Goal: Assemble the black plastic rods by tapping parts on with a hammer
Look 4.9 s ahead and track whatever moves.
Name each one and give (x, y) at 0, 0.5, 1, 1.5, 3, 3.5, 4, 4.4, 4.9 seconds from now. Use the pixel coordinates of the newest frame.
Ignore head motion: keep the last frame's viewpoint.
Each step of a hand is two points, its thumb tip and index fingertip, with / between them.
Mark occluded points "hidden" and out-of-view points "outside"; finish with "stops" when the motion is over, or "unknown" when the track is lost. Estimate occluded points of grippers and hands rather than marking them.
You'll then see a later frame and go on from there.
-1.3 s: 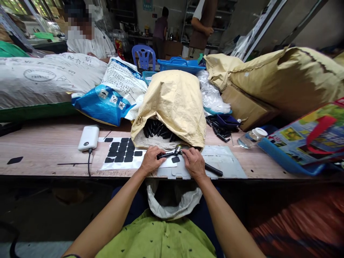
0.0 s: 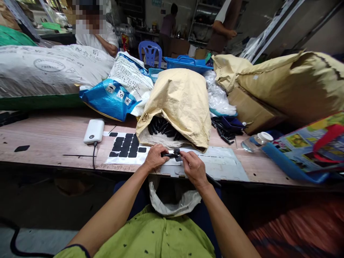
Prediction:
small hammer with black handle: (198, 170) (207, 164) (209, 165) (209, 165) (209, 164) (209, 164) (192, 168) (198, 170) (208, 162)
left hand: (167, 157)/(168, 154) (167, 158)/(168, 154) (173, 161)/(173, 159) (166, 190)/(165, 190) (167, 158)/(168, 155) stops
right hand: (183, 156)/(179, 151) (189, 153)/(187, 149) (189, 153)/(187, 150) (189, 153)/(188, 150) (189, 153)/(188, 150) (190, 151)/(188, 147) (177, 157)/(172, 150) (181, 157)/(177, 151) (190, 152)/(186, 148)

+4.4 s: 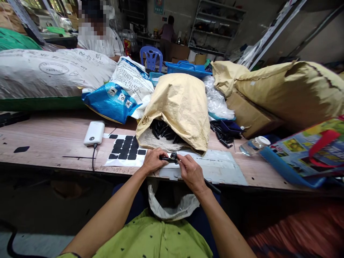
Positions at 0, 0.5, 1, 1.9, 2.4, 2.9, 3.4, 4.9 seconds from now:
small hammer with black handle: (197, 173) (207, 165) (207, 165) (207, 166) (208, 166) (207, 166) (198, 167) (206, 164)
left hand: (167, 162)/(168, 158) (165, 163)/(167, 158) (167, 162)/(167, 158) (177, 188)/(175, 188) (159, 135)/(153, 134) (169, 161)/(169, 157) stops
right hand: (180, 160)/(176, 154) (189, 155)/(186, 151) (188, 156)/(186, 152) (188, 156)/(186, 152) (188, 156)/(186, 152) (188, 157)/(186, 151) (183, 157)/(179, 150) (186, 156)/(184, 153)

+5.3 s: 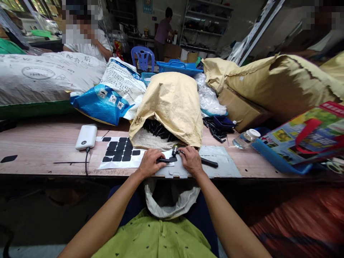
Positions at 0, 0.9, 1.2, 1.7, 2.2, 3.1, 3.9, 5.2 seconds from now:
small hammer with black handle: (200, 159) (200, 159) (200, 159) (200, 159) (200, 160) (190, 168) (200, 162) (201, 161)
black plastic rod: hidden hidden hidden (163, 144) (162, 158) (163, 158) (161, 158) hidden
left hand: (166, 165)/(165, 161) (168, 154)/(168, 156) (170, 136)/(168, 134) (164, 147)/(163, 144) (162, 160)/(163, 156) (162, 161)/(163, 157) (160, 161)/(161, 157) (168, 155)/(168, 153)
right hand: (181, 153)/(179, 150) (181, 153)/(179, 150) (181, 153)/(180, 150) (181, 153)/(179, 150) (182, 152)/(179, 148) (175, 159)/(169, 154) (181, 153)/(178, 150) (181, 153)/(179, 150)

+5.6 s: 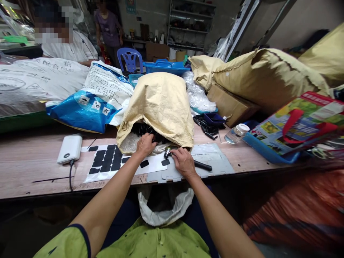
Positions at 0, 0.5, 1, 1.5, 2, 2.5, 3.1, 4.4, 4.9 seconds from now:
small hammer with black handle: (193, 163) (193, 162) (193, 163) (192, 165) (179, 172) (188, 166) (193, 163) stops
left hand: (156, 143)/(154, 140) (149, 158)/(149, 151) (154, 164)/(153, 159) (155, 166)/(154, 161) (155, 165)/(153, 162) (154, 166)/(154, 162) (151, 167)/(154, 161) (156, 142)/(155, 139) (152, 146)/(151, 144)
right hand: (173, 156)/(171, 152) (173, 155)/(171, 152) (173, 155)/(171, 152) (171, 155)/(167, 150) (161, 163)/(157, 159) (170, 155)/(167, 151) (174, 154)/(172, 151) stops

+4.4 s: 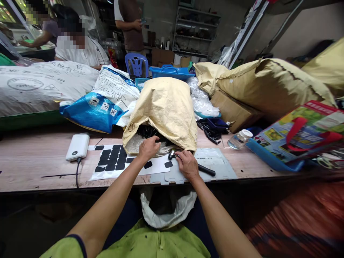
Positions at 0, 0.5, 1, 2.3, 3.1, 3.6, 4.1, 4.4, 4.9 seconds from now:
small hammer with black handle: (197, 166) (197, 165) (197, 166) (190, 170) (196, 168) stops
black plastic rod: hidden (155, 145) (156, 164) (157, 164) (157, 163) hidden hidden hidden hidden
left hand: (160, 144)/(159, 141) (156, 148)/(155, 145) (158, 167)/(156, 162) (157, 167)/(156, 163) (158, 166)/(157, 163) (165, 205)/(166, 202) (172, 167)/(172, 168) (168, 142)/(165, 141) (154, 162)/(155, 158)

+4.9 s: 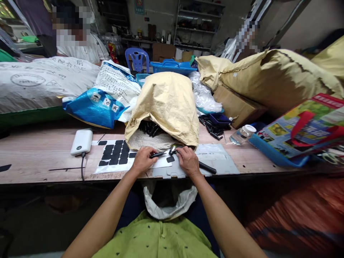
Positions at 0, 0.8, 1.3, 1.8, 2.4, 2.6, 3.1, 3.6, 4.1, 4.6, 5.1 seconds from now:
small hammer with black handle: (198, 163) (185, 167) (185, 168) (197, 162) stops
black plastic rod: (157, 154) (160, 159) (160, 158) (160, 159) (160, 160) (160, 160) (173, 198) hidden hidden hidden hidden
left hand: (156, 157)/(157, 154) (160, 162)/(160, 158) (160, 162)/(160, 158) (158, 162)/(160, 158) (159, 163)/(159, 158) (159, 162)/(159, 158) (170, 199)/(171, 197) (170, 191)/(169, 190) (160, 134)/(157, 133) (162, 156)/(160, 154) (162, 162)/(160, 158)
right hand: (178, 153)/(176, 150) (169, 154)/(165, 150) (168, 157)/(164, 153) (179, 150)/(175, 147) stops

